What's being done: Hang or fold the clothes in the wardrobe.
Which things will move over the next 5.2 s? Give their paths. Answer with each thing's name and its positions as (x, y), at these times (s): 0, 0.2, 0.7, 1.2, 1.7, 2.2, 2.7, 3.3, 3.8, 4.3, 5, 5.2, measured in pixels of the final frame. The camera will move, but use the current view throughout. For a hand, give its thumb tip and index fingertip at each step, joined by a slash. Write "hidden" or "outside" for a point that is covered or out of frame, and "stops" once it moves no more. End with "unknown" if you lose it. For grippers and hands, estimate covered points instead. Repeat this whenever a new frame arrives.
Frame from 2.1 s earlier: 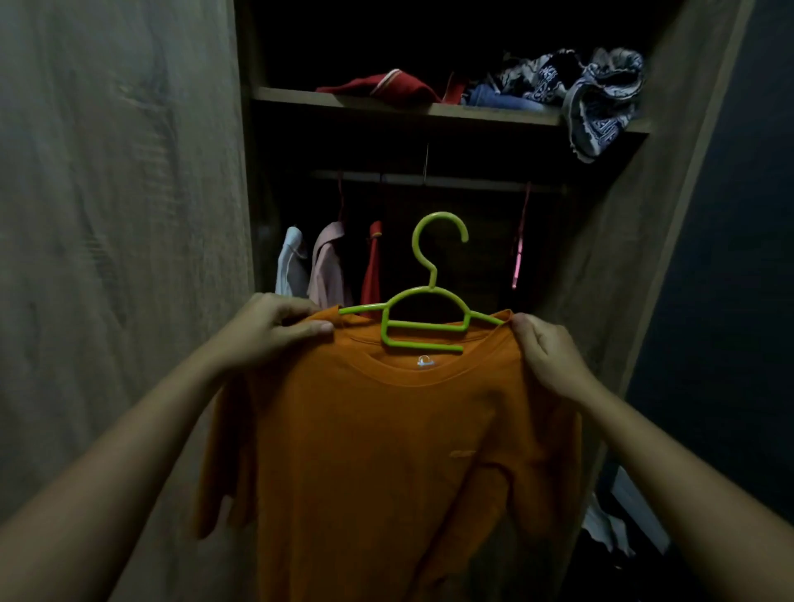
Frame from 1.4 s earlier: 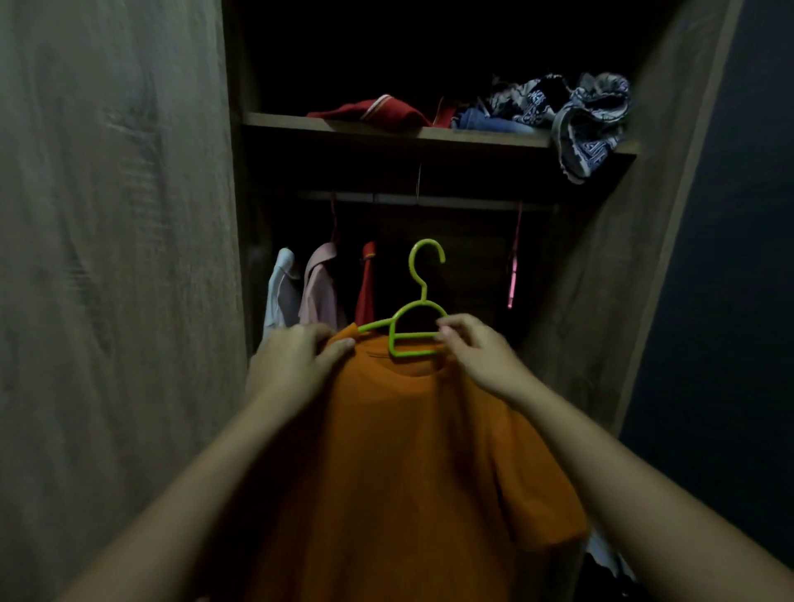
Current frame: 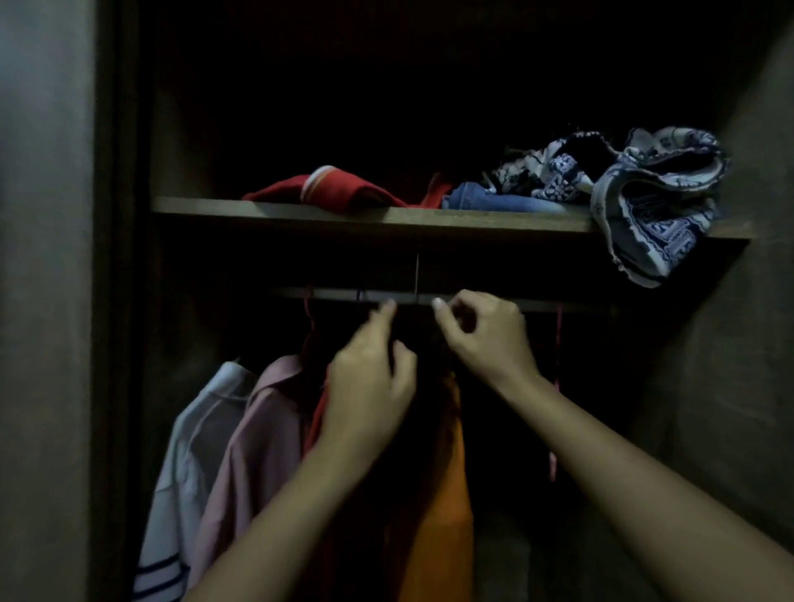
red polo shirt with deer logo: (345, 191) (345, 191) (285, 163) (314, 153) (261, 507) outside outside outside outside outside outside outside
pink plastic hanger: (555, 416) (555, 416) (555, 416) (555, 416) (555, 416) (555, 416) (555, 416) (555, 416) (555, 416) (570, 412) (535, 439) (419, 490)
left hand: (401, 337)/(387, 295) (319, 236)/(287, 167) (284, 230)/(221, 127) outside (114, 122)/(113, 20) (208, 30)/(200, 228) (393, 514)/(400, 320) (293, 534)/(331, 511) (364, 581)/outside (580, 402)/(528, 393) (476, 459)/(479, 494) (312, 526)/(313, 588)
right hand: (438, 297)/(443, 315) (376, 179)/(393, 177) (282, 174)/(276, 152) outside (430, 92)/(368, 68) (576, 299)/(484, 310) (471, 507)/(403, 392) outside/(640, 550) outside (679, 534)/(630, 518) (700, 523)/(636, 488) (669, 522)/(618, 484)

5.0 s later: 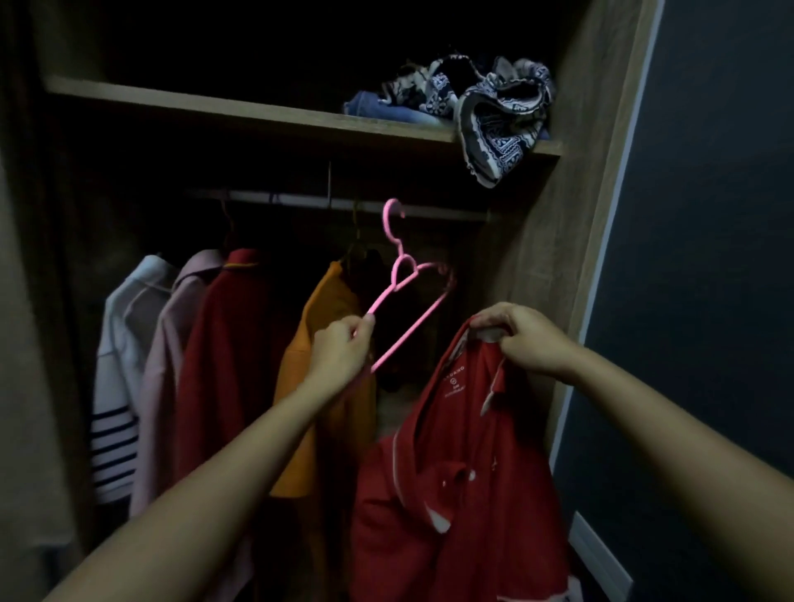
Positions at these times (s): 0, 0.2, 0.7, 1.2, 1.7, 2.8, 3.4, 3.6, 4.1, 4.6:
red polo shirt with deer logo: (462, 490) (431, 506) (380, 539) outside outside outside outside outside (337, 522) (395, 376)
pink plastic hanger: (404, 292) (301, 318) (178, 432) (211, 441) (308, 386) (279, 415) (185, 322) (228, 353) (379, 330) (414, 233)
left hand: (368, 313)/(371, 339) (244, 353)/(247, 389) (133, 443)/(128, 479) (145, 425)/(153, 403) (269, 572)/(288, 468) (153, 437)/(167, 394) outside/(9, 353) (45, 377)/(44, 378) (307, 391)/(304, 379) (411, 308)/(425, 278)
right hand: (497, 335)/(468, 323) (480, 336)/(459, 322) (399, 348)/(370, 318) (298, 348)/(355, 343) (371, 290)/(411, 327) (353, 349)/(366, 392) (476, 353)/(462, 352) (387, 366)/(382, 355) (401, 315)/(396, 340) (399, 245)/(400, 257)

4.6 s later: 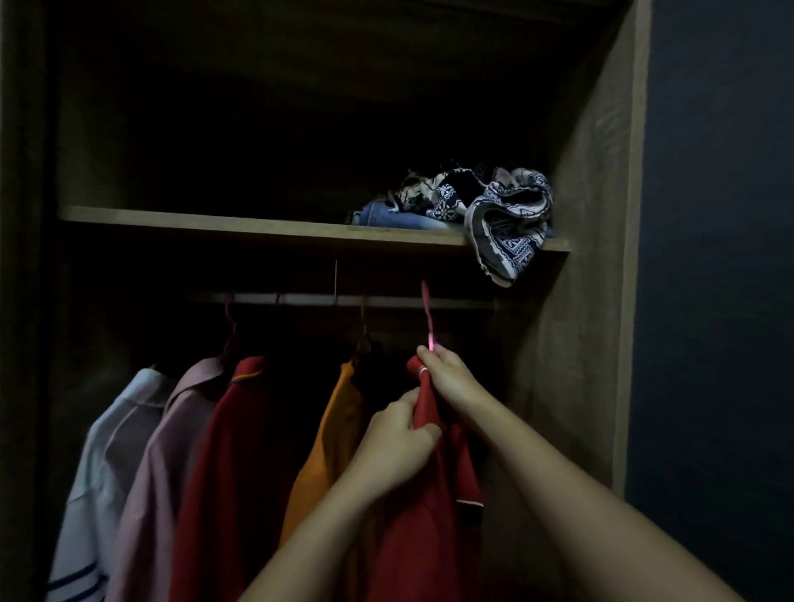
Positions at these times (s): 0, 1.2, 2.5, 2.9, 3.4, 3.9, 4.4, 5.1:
red polo shirt with deer logo: (424, 515) (426, 426) stops
black-and-white elephant-print shorts: (486, 213) (480, 197) (443, 159) outside outside outside outside outside
left hand: (435, 425)/(446, 387) (391, 250)/(359, 221) outside/(425, 3) (372, 352)/(362, 348) (311, 575)/(353, 529) outside/(337, 562) outside outside
right hand: (412, 346)/(415, 359) (477, 248)/(471, 211) (507, 157)/outside (467, 490)/(440, 299) (421, 579)/(416, 543) outside/(488, 508) (442, 594)/(430, 564) outside

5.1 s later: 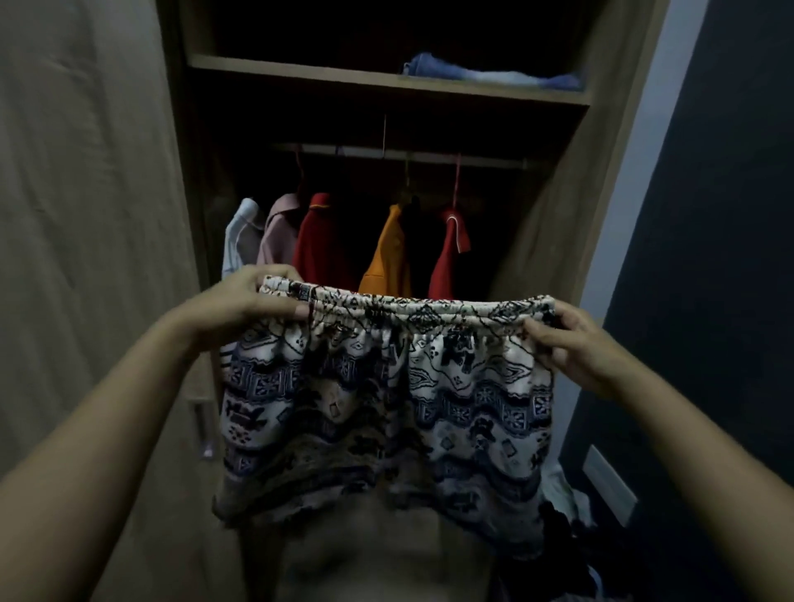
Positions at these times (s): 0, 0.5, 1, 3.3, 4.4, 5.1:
black-and-white elephant-print shorts: (387, 403) (419, 427) (411, 402) (413, 402) (435, 401) (432, 429)
left hand: (316, 318)/(314, 307) (408, 285)/(422, 302) (406, 278)/(419, 262) (306, 281)/(299, 259) (366, 360)/(377, 317) (350, 310)/(359, 293)
right hand: (511, 326)/(511, 317) (427, 302)/(412, 306) (445, 295)/(457, 258) (506, 313)/(495, 304) (507, 294)/(505, 285) (520, 345)/(507, 306)

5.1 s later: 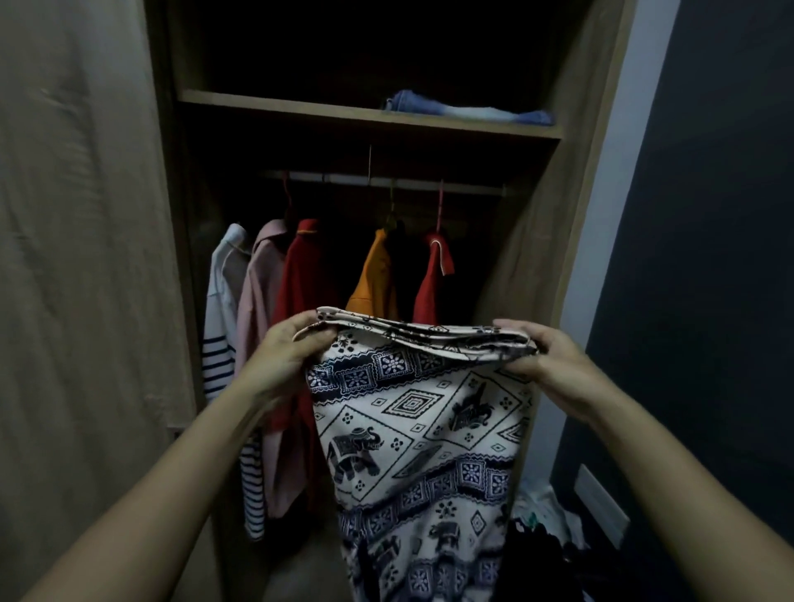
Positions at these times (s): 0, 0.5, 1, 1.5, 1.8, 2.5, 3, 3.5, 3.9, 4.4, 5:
black-and-white elephant-print shorts: (416, 453) (418, 420) (401, 455) (416, 434) (417, 431) (463, 467) (389, 498) (392, 478) (377, 435) (360, 507) (360, 475)
left hand: (334, 334)/(343, 318) (357, 315)/(357, 311) (327, 297)/(313, 291) (318, 331)/(317, 317) (339, 360)/(320, 284) (396, 403)/(388, 374) (324, 391)/(332, 377) (305, 420)/(314, 403) (308, 346)/(302, 358) (305, 383)/(311, 394) (299, 396)/(299, 380)
right hand: (500, 367)/(487, 329) (519, 303)/(494, 329) (503, 329)/(474, 356) (496, 318)/(453, 334) (508, 308)/(460, 318) (556, 352)/(515, 359) (470, 439)/(499, 384) (491, 430)/(472, 390) (496, 356)/(481, 353) (465, 418)/(429, 455) (438, 404)/(441, 391)

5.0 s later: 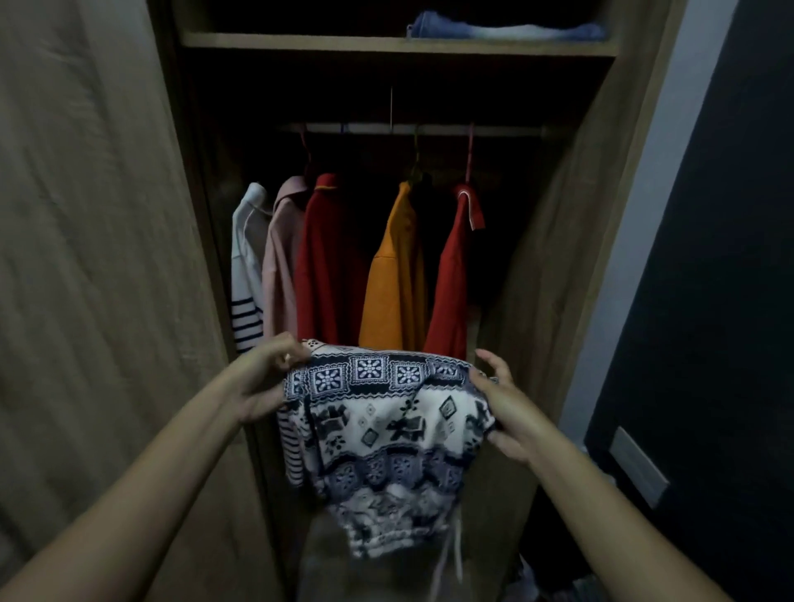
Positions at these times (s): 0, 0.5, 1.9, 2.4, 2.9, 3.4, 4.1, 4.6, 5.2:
black-and-white elephant-print shorts: (385, 434) (399, 453) (426, 421) (426, 454) (418, 451) (422, 416) (375, 347) (316, 369) (342, 206)
left hand: (321, 357)/(322, 341) (320, 356)/(315, 353) (365, 385)/(367, 368) (371, 382)/(368, 388) (373, 386)/(380, 405) (373, 410)/(337, 353) (310, 353)/(313, 308) (247, 362)/(279, 304) (269, 156)/(308, 153)
right hand: (465, 366)/(468, 352) (469, 375)/(489, 342) (498, 348)/(491, 364) (499, 377)/(505, 407) (455, 432)/(499, 410) (488, 405)/(516, 378) (420, 355)/(428, 313) (353, 426)/(372, 313) (414, 169)/(412, 169)

